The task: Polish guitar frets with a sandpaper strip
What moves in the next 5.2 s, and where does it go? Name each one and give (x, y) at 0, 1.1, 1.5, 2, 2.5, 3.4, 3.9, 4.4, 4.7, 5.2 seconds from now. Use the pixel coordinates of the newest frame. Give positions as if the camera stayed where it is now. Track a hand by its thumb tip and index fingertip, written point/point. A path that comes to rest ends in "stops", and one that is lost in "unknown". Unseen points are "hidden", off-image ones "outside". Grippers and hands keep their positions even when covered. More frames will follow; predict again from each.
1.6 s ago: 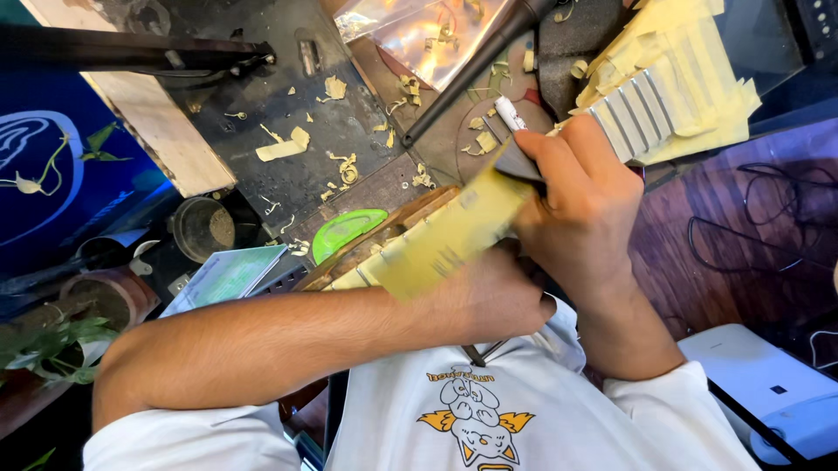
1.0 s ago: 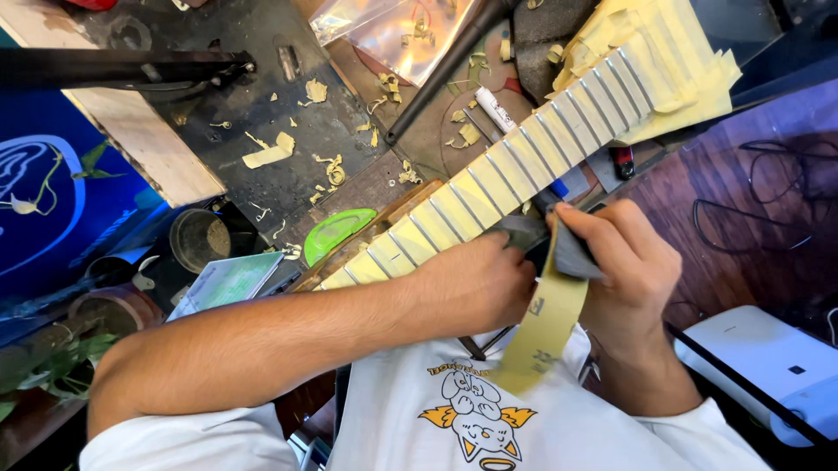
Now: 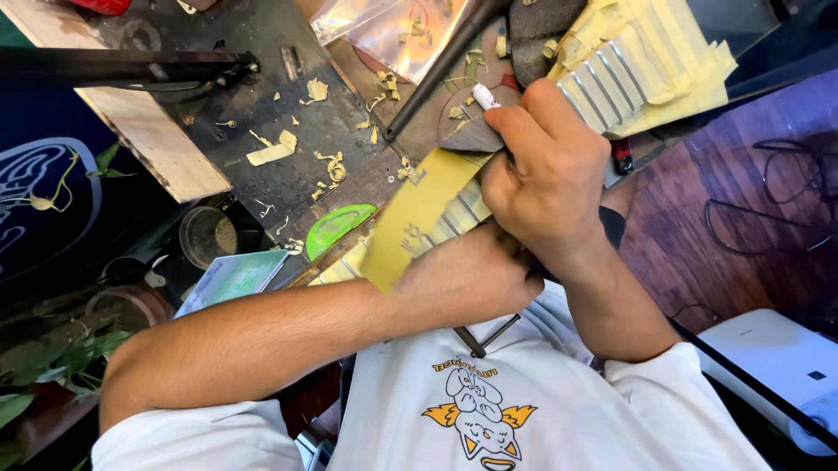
yellow-backed gray sandpaper strip: (445, 177) (655, 354) (642, 362) (650, 360) (664, 344) (679, 262) (668, 310) (645, 361) stops
left hand: (508, 268)/(512, 276) (560, 316)/(548, 298) (564, 326)/(550, 298) (572, 321)/(567, 308) (563, 298)/(566, 287) (572, 305)/(578, 284) (574, 308)/(565, 298) (564, 300)/(562, 289) (566, 304)/(569, 288) (566, 308)/(565, 302)
right hand: (518, 148)/(491, 122) (576, 312)/(585, 295) (564, 311)/(577, 303) (560, 310)/(581, 300) (566, 305)/(575, 276) (603, 282)/(590, 285) (579, 316)/(578, 281) (547, 291)/(580, 289) stops

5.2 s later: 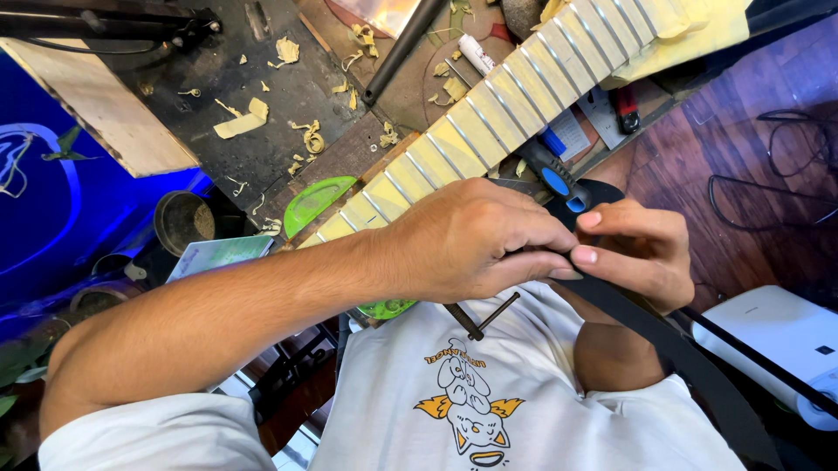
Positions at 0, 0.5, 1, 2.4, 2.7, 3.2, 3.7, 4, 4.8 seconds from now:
yellow-backed gray sandpaper strip: (659, 334) (686, 284) (705, 301) (660, 299) (643, 296) (659, 300) (681, 291) (696, 295) (645, 371)
left hand: (570, 271)/(568, 266) (570, 263)/(589, 248) (577, 256)/(586, 243) (568, 232)/(566, 221) (556, 224)/(559, 216) (568, 238)/(580, 234) (573, 233)/(578, 235) (574, 257)/(582, 249) (578, 274)/(559, 278)
right hand: (551, 257)/(579, 251) (570, 268)/(592, 253) (585, 260)/(597, 251) (562, 299)/(583, 225) (544, 284)/(567, 219) (593, 285)/(617, 256) (566, 248)/(604, 211) (579, 246)/(583, 230) (566, 283)/(577, 279)

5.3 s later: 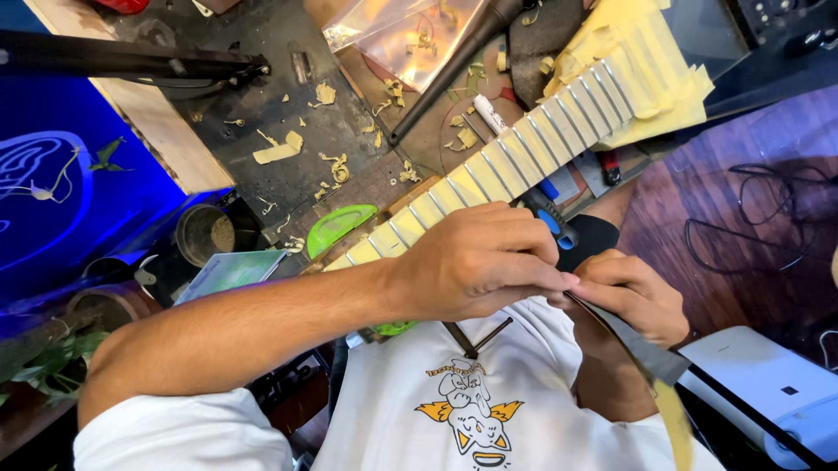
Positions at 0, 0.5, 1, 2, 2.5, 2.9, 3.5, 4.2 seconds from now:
yellow-backed gray sandpaper strip: (655, 364) (600, 289) (551, 282) (478, 231) (444, 202) (481, 240) (565, 283) (561, 285)
left hand: (567, 291)/(572, 283) (495, 315)/(494, 331) (481, 311)/(487, 320) (506, 298)/(487, 295) (495, 316)/(491, 308) (479, 286)/(485, 296) (480, 312)/(490, 310) (472, 314)/(487, 311)
right hand: (558, 285)/(570, 277) (532, 203)/(543, 196) (505, 183)/(512, 187) (482, 148)/(484, 150) (465, 129)/(474, 144) (484, 153)/(491, 163) (513, 191)/(520, 192) (512, 187)/(522, 191)

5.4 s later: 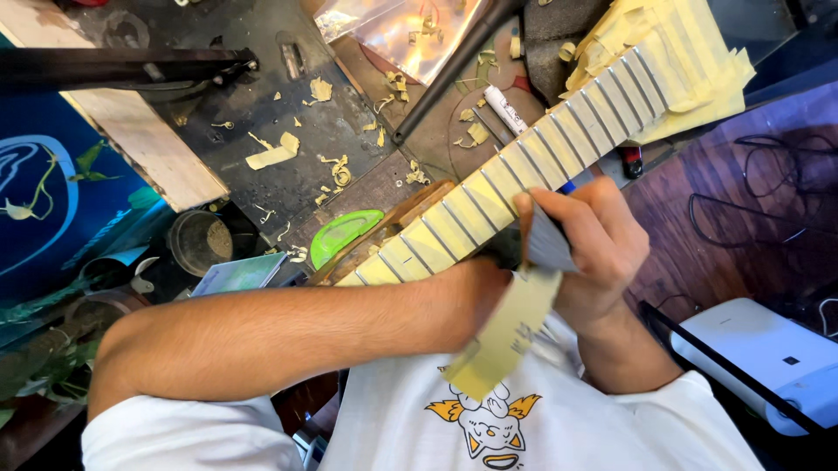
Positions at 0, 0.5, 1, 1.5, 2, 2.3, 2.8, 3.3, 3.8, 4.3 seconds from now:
yellow-backed gray sandpaper strip: (530, 290) (518, 281) (514, 269) (508, 257) (484, 234) (584, 305) (603, 309) (540, 301) (545, 298) (530, 299)
left hand: (506, 321)/(500, 324) (497, 307)/(487, 315) (486, 311)/(494, 312) (486, 306)/(488, 311) (509, 316)/(495, 319) (488, 318)/(492, 322) (485, 323)/(490, 325) (506, 310)/(495, 314) (505, 316)/(497, 319) (513, 322)/(505, 325)
right hand: (517, 186)/(527, 194) (518, 183)/(525, 192) (510, 175)/(515, 181) (505, 156)/(512, 168) (497, 155)/(503, 157) (551, 218)/(557, 215) (533, 206)/(542, 201) (518, 201)/(524, 201) (518, 193)/(525, 188) (516, 191)/(522, 186)

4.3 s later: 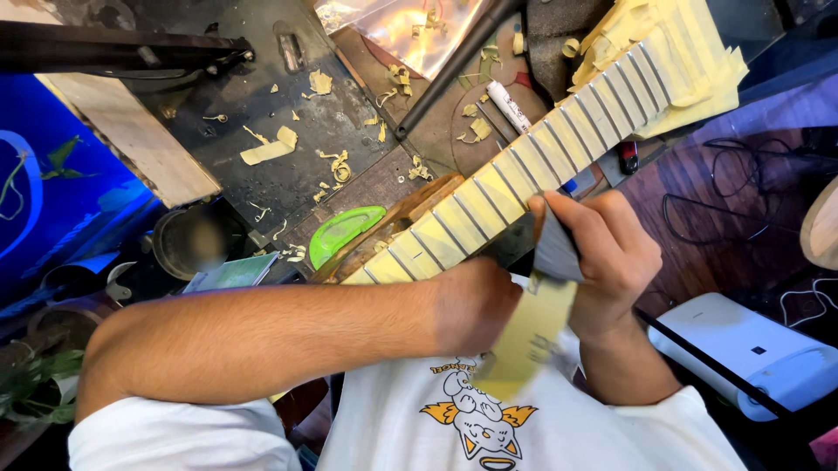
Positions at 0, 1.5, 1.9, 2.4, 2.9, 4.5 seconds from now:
yellow-backed gray sandpaper strip: (547, 294) (455, 204) (478, 245) (498, 225) (499, 229) (478, 218)
left hand: (517, 320)/(510, 323) (496, 284)/(482, 315) (507, 284)/(490, 313) (497, 308)/(493, 312) (486, 307)/(486, 315) (524, 299)/(517, 307)
right hand: (530, 187)/(536, 182) (501, 150)/(511, 158) (505, 165)/(514, 170) (511, 150)/(515, 160) (513, 151)/(515, 156) (519, 151)/(517, 151)

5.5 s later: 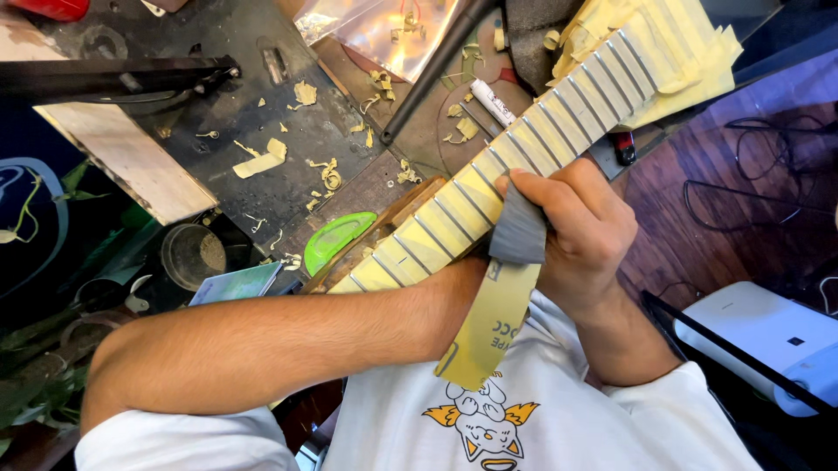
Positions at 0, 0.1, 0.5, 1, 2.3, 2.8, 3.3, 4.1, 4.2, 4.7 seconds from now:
yellow-backed gray sandpaper strip: (508, 277) (543, 303) (577, 296) (561, 275) (553, 264) (498, 235) (468, 228) (484, 236) (492, 240) (537, 277)
left hand: (477, 316)/(492, 302) (480, 316)/(491, 305) (474, 313)/(488, 312) (488, 311)/(500, 303) (507, 344)/(507, 345) (477, 323)/(501, 316) (508, 339)/(510, 338) (510, 330)/(508, 326) (502, 327)/(505, 321) (495, 318)/(504, 319)
right hand: (512, 177)/(519, 193) (519, 188)/(525, 203) (521, 185)/(527, 192) (542, 199)/(547, 208) (509, 172)/(520, 158) (506, 165)/(506, 154) (498, 158)/(498, 142) (511, 167)/(502, 149) (514, 170)/(501, 152) (524, 189)/(516, 184)

